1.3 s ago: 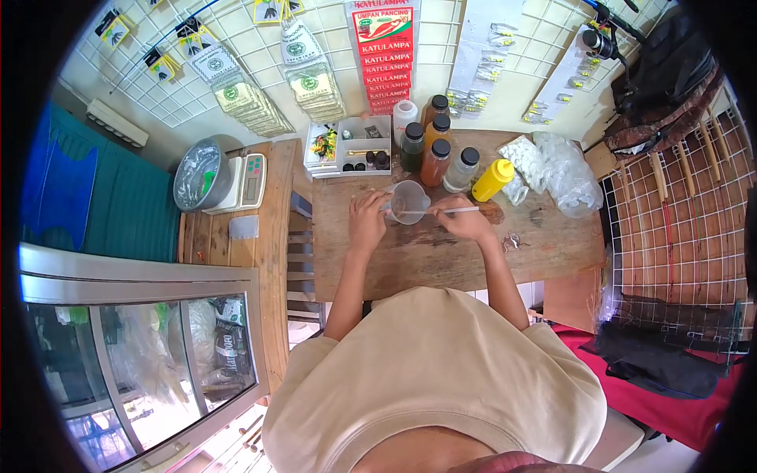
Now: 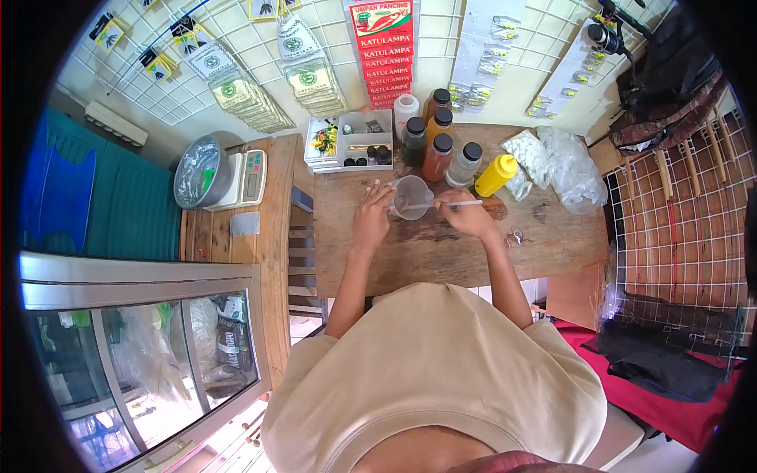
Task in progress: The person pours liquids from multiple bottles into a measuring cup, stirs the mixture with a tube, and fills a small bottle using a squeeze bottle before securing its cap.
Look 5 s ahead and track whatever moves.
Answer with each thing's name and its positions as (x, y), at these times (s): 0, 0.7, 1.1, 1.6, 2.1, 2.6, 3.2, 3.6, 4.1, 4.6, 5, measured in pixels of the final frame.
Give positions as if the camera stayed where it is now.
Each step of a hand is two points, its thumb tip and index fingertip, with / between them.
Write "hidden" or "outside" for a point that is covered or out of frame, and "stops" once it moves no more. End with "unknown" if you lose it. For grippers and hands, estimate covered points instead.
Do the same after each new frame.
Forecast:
right hand: (438, 211)/(432, 212) (441, 205)/(435, 205) (444, 196)/(440, 196) (445, 196)/(437, 194) (444, 195)/(439, 194) (447, 197)/(441, 195) (444, 203)/(437, 202) (442, 211)/(436, 212) (444, 208)/(439, 208) (447, 204)/(442, 202) (442, 210)/(437, 211)

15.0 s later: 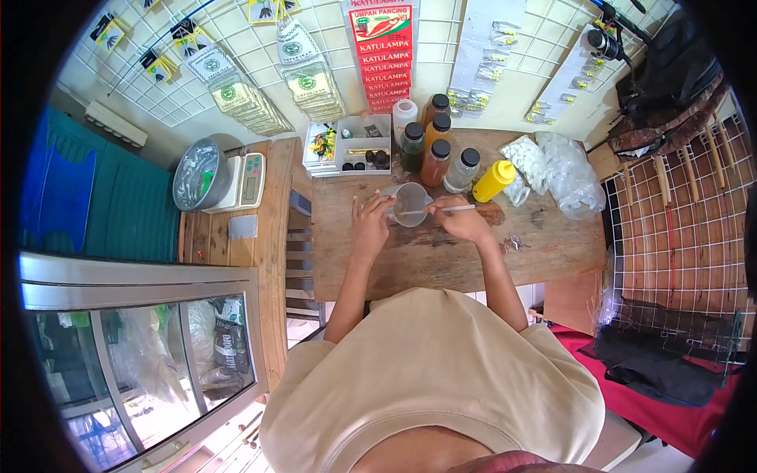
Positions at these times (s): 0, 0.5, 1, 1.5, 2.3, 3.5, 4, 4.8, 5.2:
clear plastic measuring cup: (410, 205) (410, 205) (412, 206) (412, 207) (413, 206) (392, 199) stops
thin translucent stirring tube: (434, 210) (434, 211) (439, 208) (439, 208) (441, 206) (455, 190) (429, 167) (370, 135) (354, 130)
left hand: (386, 216)/(394, 199) (386, 216)/(395, 200) (388, 216)/(396, 201) (389, 217)/(397, 200) (388, 217)/(397, 201) (369, 213)/(368, 198) (349, 194)/(347, 178) (339, 164)/(335, 152) (342, 164)/(339, 153)
right hand: (435, 209)/(431, 210) (433, 213)/(429, 215) (440, 211)/(435, 211) (439, 213)/(435, 211) (443, 208)/(438, 210) (462, 191)/(467, 189) (426, 164)/(435, 163) (365, 139)/(369, 129) (352, 143)/(362, 118)

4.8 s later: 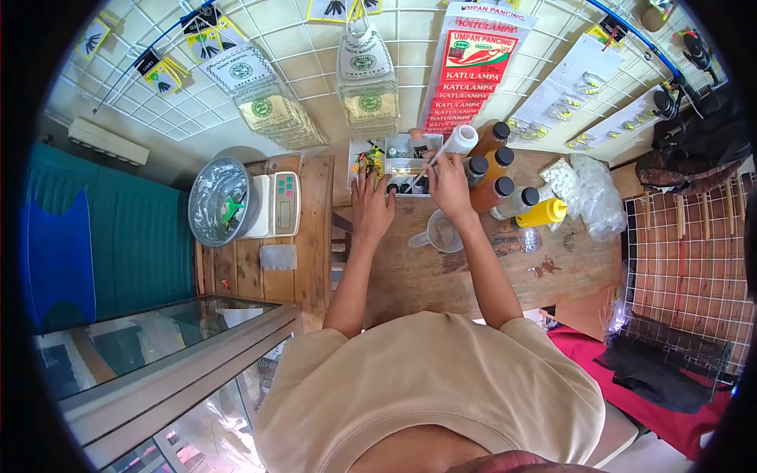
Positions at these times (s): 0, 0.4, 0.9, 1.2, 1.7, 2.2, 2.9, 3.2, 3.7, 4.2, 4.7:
thin translucent stirring tube: (431, 163) (410, 155) (414, 155) (414, 155) hidden hidden hidden hidden hidden hidden hidden
yellow squeeze bottle: (542, 213) (542, 213) (542, 213) (542, 213) (542, 213) (542, 213) (542, 213) (538, 217) (517, 236) stops
left hand: (392, 191)/(387, 177) (396, 192)/(391, 178) (421, 211)/(419, 199) (456, 221)/(455, 209) (503, 224)/(504, 211) (514, 226)/(513, 206) (520, 229)/(523, 211) (526, 237)/(526, 220) (521, 252)/(520, 226) stops
right hand: (426, 169)/(431, 158) (408, 170)/(420, 142) (447, 201)/(449, 183) (482, 214)/(483, 202) (525, 209)/(533, 185) (526, 211)/(531, 189) (543, 214)/(555, 190) (542, 224)/(552, 202) (530, 246)/(541, 225) (530, 255)/(538, 229) (528, 252)/(534, 223)

